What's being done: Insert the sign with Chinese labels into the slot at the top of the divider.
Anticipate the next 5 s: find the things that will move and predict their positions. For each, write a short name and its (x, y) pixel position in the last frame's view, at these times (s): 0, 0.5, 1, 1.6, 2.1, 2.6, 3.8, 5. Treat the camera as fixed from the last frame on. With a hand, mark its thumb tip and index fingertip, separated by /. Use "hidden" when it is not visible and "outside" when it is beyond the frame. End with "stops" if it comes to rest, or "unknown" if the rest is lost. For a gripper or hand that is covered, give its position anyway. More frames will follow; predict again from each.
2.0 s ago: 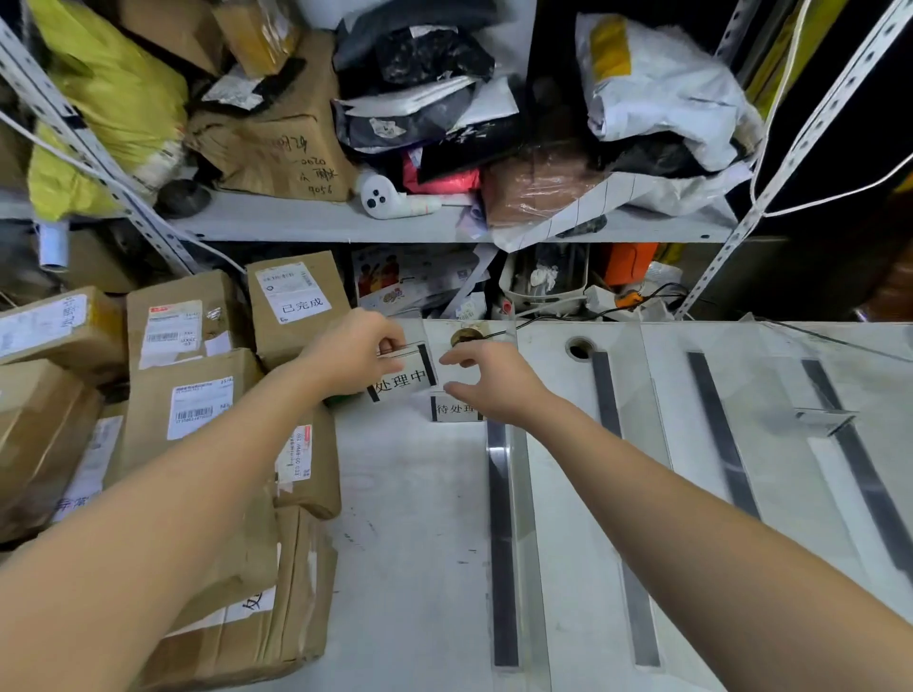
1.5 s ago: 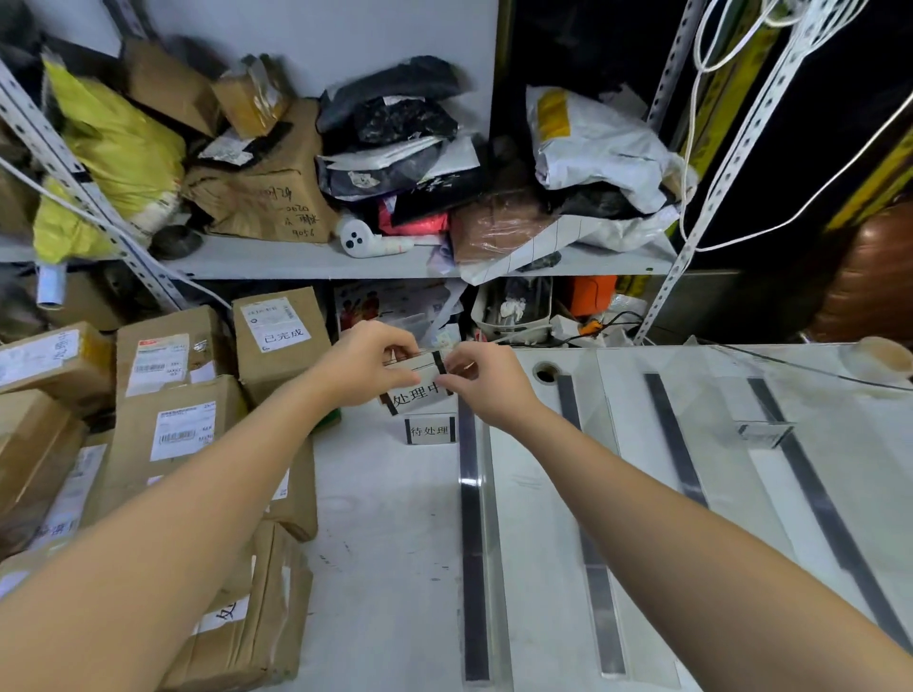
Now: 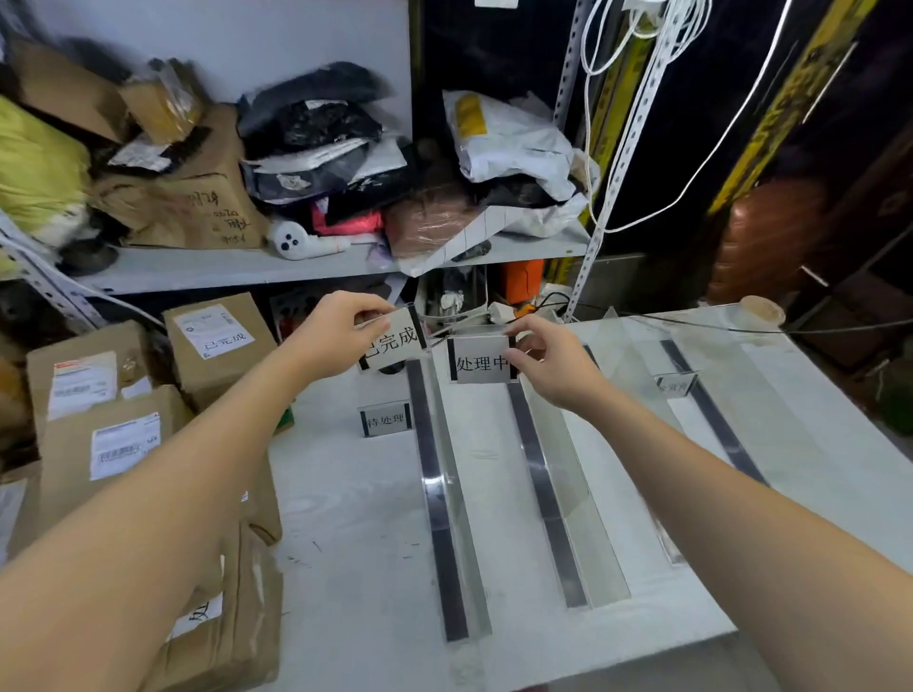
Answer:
sign reading 处理中: (482, 360) (497, 381) (472, 391) (473, 408) stops
sign reading 已完成: (391, 338) (427, 336) (415, 335) (412, 352) (417, 356) (543, 333) (585, 389) hidden
left hand: (385, 319)/(396, 315) (421, 319)/(424, 310) (404, 330)/(405, 325) (407, 345)/(406, 338) (416, 346)/(417, 337) (546, 320)/(545, 315) (580, 385)/(577, 388) (373, 415)/(321, 384)
right hand: (508, 349)/(506, 336) (521, 379)/(521, 369) (492, 383)/(488, 379) (493, 405)/(491, 403) (493, 384)/(492, 372) (624, 345)/(626, 323) (676, 352)/(667, 332) (470, 404)/(452, 357)

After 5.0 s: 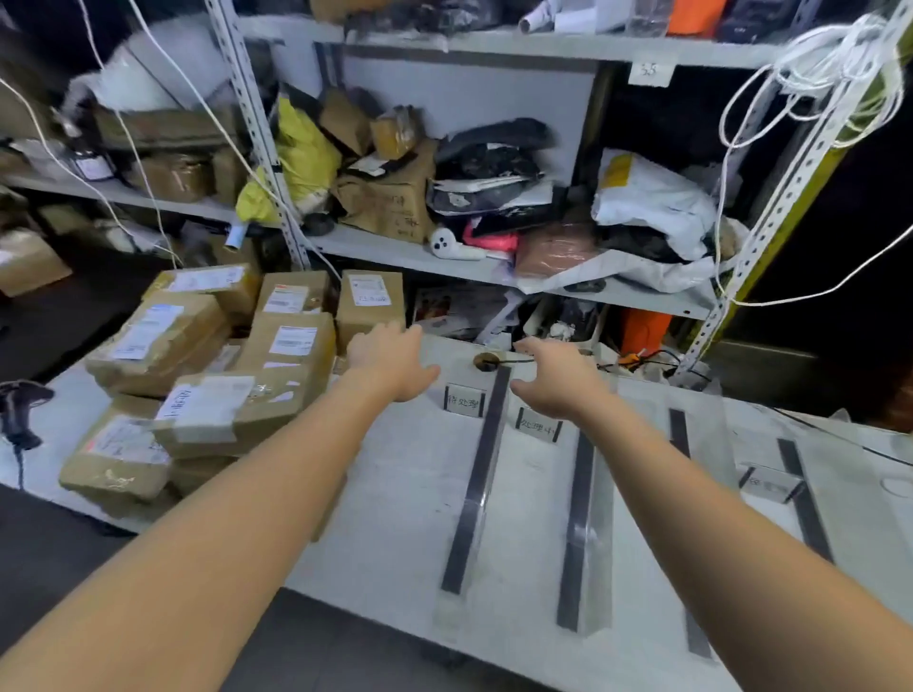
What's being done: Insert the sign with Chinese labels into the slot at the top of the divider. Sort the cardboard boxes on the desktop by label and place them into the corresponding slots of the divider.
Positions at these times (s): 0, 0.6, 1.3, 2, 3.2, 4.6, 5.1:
small narrow taped box labeled 处理中: (235, 410) (235, 410) (228, 404) (233, 365) (517, 426) (543, 479) (529, 497)
left hand: (440, 362)/(415, 332) (195, 352)/(189, 345) (189, 412)/(188, 370) (210, 366)/(224, 346) (494, 422)/(498, 387) (550, 472)/(539, 445) (448, 381)/(427, 356)
right hand: (514, 383)/(516, 346) (299, 370)/(317, 341) (274, 386)/(308, 381) (259, 363)/(314, 342) (542, 432)/(543, 394) (555, 473)/(572, 449) (508, 386)/(522, 344)

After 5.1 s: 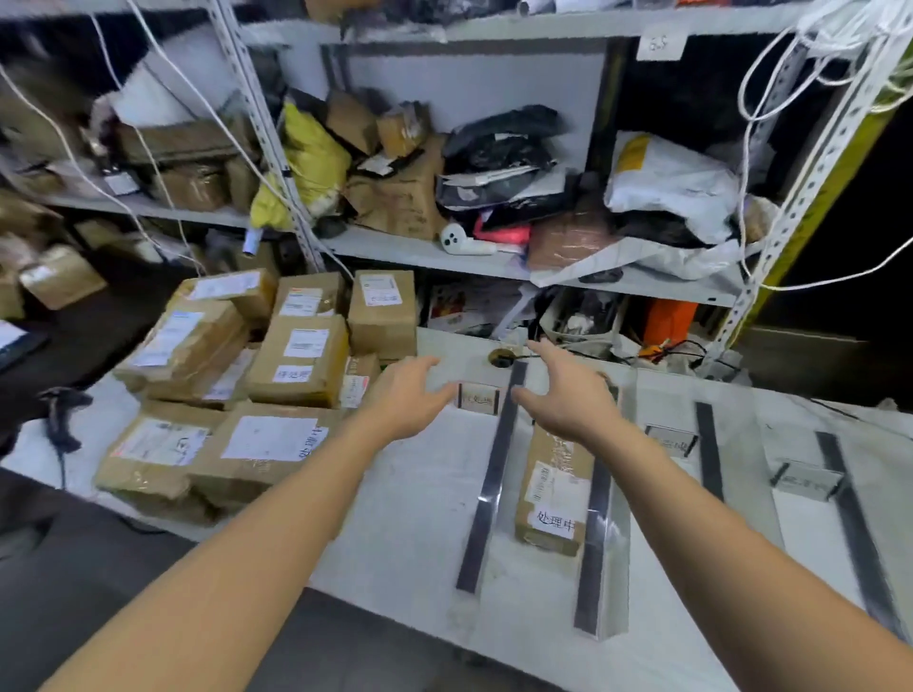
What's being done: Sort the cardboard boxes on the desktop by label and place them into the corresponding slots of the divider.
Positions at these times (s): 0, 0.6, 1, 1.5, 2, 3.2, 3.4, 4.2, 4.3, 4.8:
large cardboard box labeled 处理中: (271, 449) (271, 449) (278, 449) (279, 444) (304, 419) (569, 432) (566, 445) (561, 453) (572, 439) (572, 439)
left hand: (453, 380)/(433, 355) (222, 430)/(217, 407) (231, 441)/(235, 437) (236, 447)/(227, 400) (256, 404)/(245, 381) (541, 432)/(537, 381) (548, 446)/(535, 395) (531, 446)/(512, 411) (491, 431)/(479, 397) (296, 362)/(289, 360)
right hand: (515, 384)/(529, 340) (322, 432)/(351, 394) (306, 448)/(346, 410) (300, 448)/(350, 417) (322, 424)/(348, 435) (582, 465)/(611, 441) (583, 473)/(608, 451) (578, 461)/(601, 436) (550, 429)/(575, 400) (370, 366)/(391, 341)

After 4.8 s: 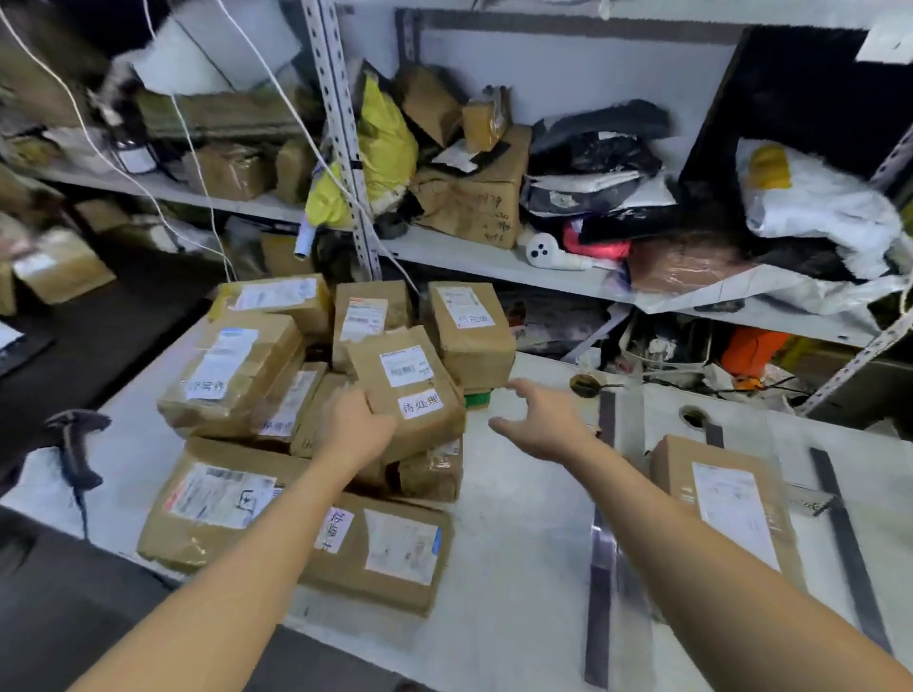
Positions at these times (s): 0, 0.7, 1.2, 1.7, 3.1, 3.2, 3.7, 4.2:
cardboard box labeled 待处理: (407, 390) (404, 388) (430, 387) (559, 459) (551, 500) stops
left hand: (399, 409)/(386, 403) (395, 399)/(374, 376) (414, 401)/(401, 370) (553, 475)/(543, 436) (458, 369)/(442, 357) (445, 339)/(426, 334) (463, 331)/(437, 313) (472, 334)/(462, 308)
right hand: (490, 417)/(505, 381) (416, 402)/(434, 373) (451, 409)/(460, 382) (583, 488)/(590, 467) (542, 397)/(561, 365) (525, 371)/(546, 343) (472, 328)/(496, 326) (479, 340)/(497, 332)

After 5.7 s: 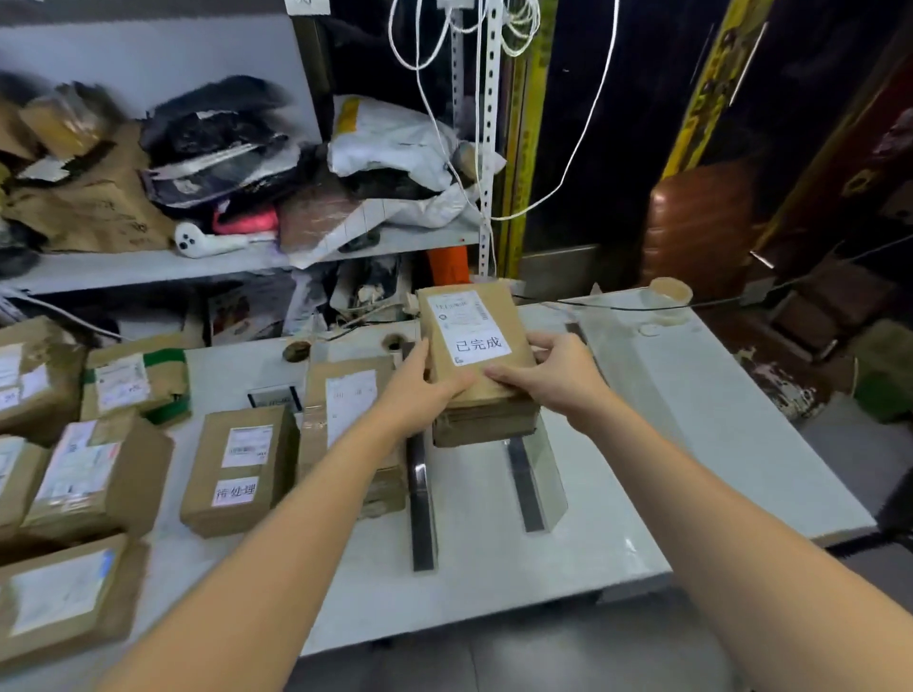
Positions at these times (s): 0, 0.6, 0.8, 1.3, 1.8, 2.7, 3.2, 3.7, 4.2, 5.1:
plain cardboard box labeled 已完成: (476, 354) (478, 404) (476, 410) (473, 413) (471, 431) stops
small tape-wrapped box labeled 已完成: (97, 474) (97, 474) (97, 474) (97, 474) (97, 474) (97, 474) (114, 463) (98, 420) (121, 361) (460, 346)
left hand: (476, 369)/(445, 331) (475, 425)/(459, 400) (476, 429)/(459, 410) (471, 426)/(462, 414) (325, 357)/(293, 338) (21, 479)/(8, 464) (68, 477)/(72, 462) (56, 435)/(69, 416) (80, 370)/(89, 354) (457, 350)/(437, 330)
right hand: (483, 368)/(506, 340) (484, 422)/(499, 402) (484, 430)/(498, 413) (486, 427)/(501, 403) (384, 358)/(390, 310) (94, 458)/(126, 412) (62, 488)/(103, 454) (57, 437)/(90, 403) (92, 375)/(96, 340) (466, 351)/(475, 318)

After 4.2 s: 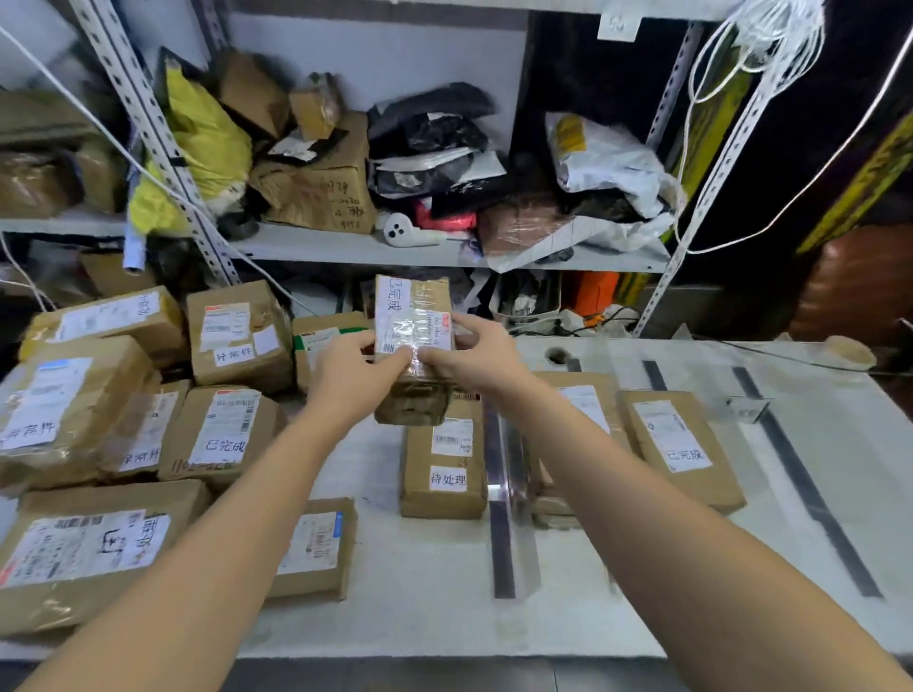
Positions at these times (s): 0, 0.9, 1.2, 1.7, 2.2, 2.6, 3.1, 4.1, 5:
small tape-wrapped box labeled 已完成: (414, 342) (706, 380) (696, 405) (697, 416) stops
large taped box labeled 异常件: (71, 407) (71, 407) (71, 407) (71, 407) (71, 407) (71, 407) (76, 411) (169, 325) (657, 276)
left hand: (409, 347)/(404, 332) (727, 386)/(693, 361) (717, 418)/(683, 392) (665, 361)/(628, 343) (394, 344)/(369, 327) (139, 368)/(116, 365) outside (133, 314)/(125, 316) (686, 264)/(634, 261)
right hand: (421, 354)/(426, 322) (738, 388)/(737, 356) (724, 417)/(722, 384) (671, 377)/(677, 334) (476, 351)/(474, 306) (262, 360)/(272, 322) (87, 378)/(135, 343) (172, 319)/(178, 298) (739, 274)/(731, 256)

